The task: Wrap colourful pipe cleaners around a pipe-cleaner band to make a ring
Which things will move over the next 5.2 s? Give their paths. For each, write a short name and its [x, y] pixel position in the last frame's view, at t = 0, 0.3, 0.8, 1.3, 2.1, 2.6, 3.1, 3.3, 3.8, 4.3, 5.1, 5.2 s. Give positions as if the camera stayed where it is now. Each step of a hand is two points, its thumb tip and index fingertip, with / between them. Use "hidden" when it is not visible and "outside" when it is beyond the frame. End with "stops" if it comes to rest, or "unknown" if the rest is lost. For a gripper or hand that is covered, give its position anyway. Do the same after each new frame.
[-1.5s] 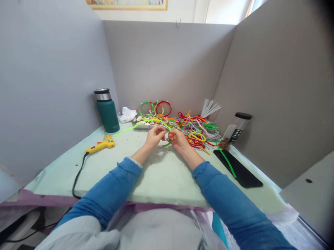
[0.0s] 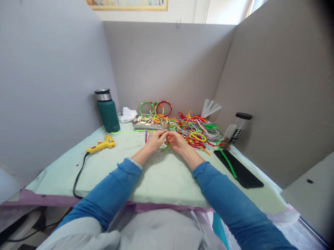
multicoloured pipe-cleaner band: [164, 149] [164, 149] [164, 147] [164, 147] [164, 147] [164, 147] [163, 146] [163, 148] [164, 144] [163, 143] stops
lime green pipe cleaner: [140, 131] [139, 135] [139, 136] [139, 136] [143, 143] [143, 143] [141, 144] [140, 142] [162, 134] stops
left hand: [167, 133]/[169, 137] [167, 133]/[169, 136] [167, 133]/[169, 135] [167, 134]/[169, 134] [167, 134]/[168, 132] [166, 134]/[166, 132] [167, 130]/[165, 132] stops

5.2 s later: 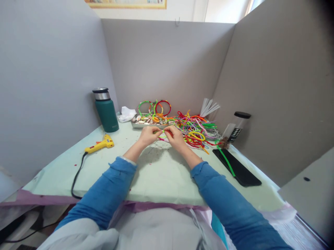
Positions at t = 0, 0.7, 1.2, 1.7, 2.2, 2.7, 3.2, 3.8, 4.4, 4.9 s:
multicoloured pipe-cleaner band: [161, 140] [162, 139] [162, 139] [163, 139] [161, 140] [161, 141] [162, 149] [163, 153] stops
lime green pipe cleaner: [162, 131] [159, 128] [157, 124] [152, 123] [146, 123] [136, 123] [144, 125] [145, 125] [144, 124] [143, 129]
left hand: [163, 132]/[162, 133] [161, 130]/[159, 130] [163, 129]/[164, 126] [165, 131]/[165, 135] [160, 127]/[158, 134] [149, 121]/[147, 126] [159, 127]/[153, 131] [159, 126]/[157, 132] [159, 129]/[160, 128] [159, 130]/[161, 130]
right hand: [166, 131]/[164, 132] [164, 133]/[165, 134] [166, 131]/[168, 133] [166, 133]/[166, 134] [167, 130]/[167, 129] [172, 128]/[171, 133] [167, 130]/[166, 132] stops

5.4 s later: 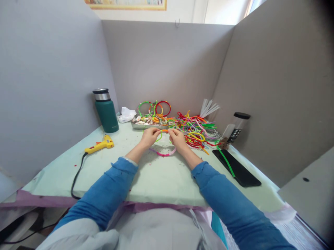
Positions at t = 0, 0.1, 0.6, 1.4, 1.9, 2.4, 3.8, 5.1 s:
lime green pipe cleaner: [158, 140] [158, 140] [155, 145] [156, 143] [156, 143] [152, 142] [145, 135] [156, 128]
left hand: [160, 132]/[160, 134] [161, 132]/[160, 135] [163, 132]/[158, 136] [159, 133]/[160, 132] [159, 132]/[162, 131] [164, 131]/[160, 139] [163, 133]/[164, 138] [151, 127]/[156, 125]

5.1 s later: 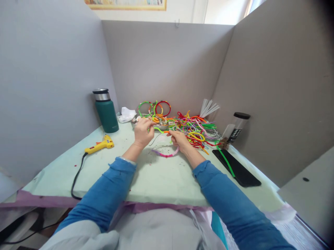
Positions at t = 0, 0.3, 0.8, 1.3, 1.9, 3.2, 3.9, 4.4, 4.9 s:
lime green pipe cleaner: [156, 128] [135, 140] [135, 142] [135, 145] [136, 145] [154, 149] [155, 148] stops
left hand: [151, 127]/[156, 125] [160, 134]/[163, 132] [161, 134]/[162, 134] [161, 133]/[161, 133] [161, 134]/[161, 134] [164, 134]/[162, 137] [164, 135]/[162, 138] [160, 139]/[163, 138] [160, 137]/[163, 136]

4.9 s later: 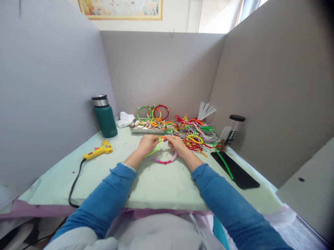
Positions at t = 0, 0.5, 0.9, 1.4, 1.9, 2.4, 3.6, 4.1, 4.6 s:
lime green pipe cleaner: [153, 151] [151, 147] [148, 145] [147, 145] [142, 144] [142, 135] [138, 140] [137, 144] [136, 144]
left hand: [159, 141]/[161, 140] [162, 138]/[159, 146] [162, 137]/[162, 143] [163, 139]/[162, 145] [160, 132]/[164, 144] [163, 137]/[162, 144] [160, 138]/[157, 140] [159, 140]/[161, 139] [160, 140]/[162, 140]

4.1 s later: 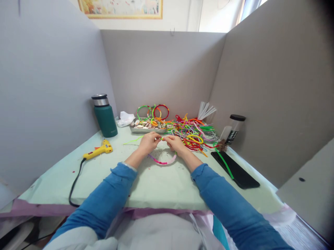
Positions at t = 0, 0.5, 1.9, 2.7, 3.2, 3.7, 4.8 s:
lime green pipe cleaner: [137, 144] [137, 144] [152, 154] [152, 153] [153, 153] [154, 152] [152, 150]
left hand: [160, 139]/[161, 138] [160, 140]/[162, 139] [162, 140]/[160, 143] [163, 141]/[159, 145] [160, 144]/[161, 145] [160, 142]/[160, 143] [164, 139]/[162, 145]

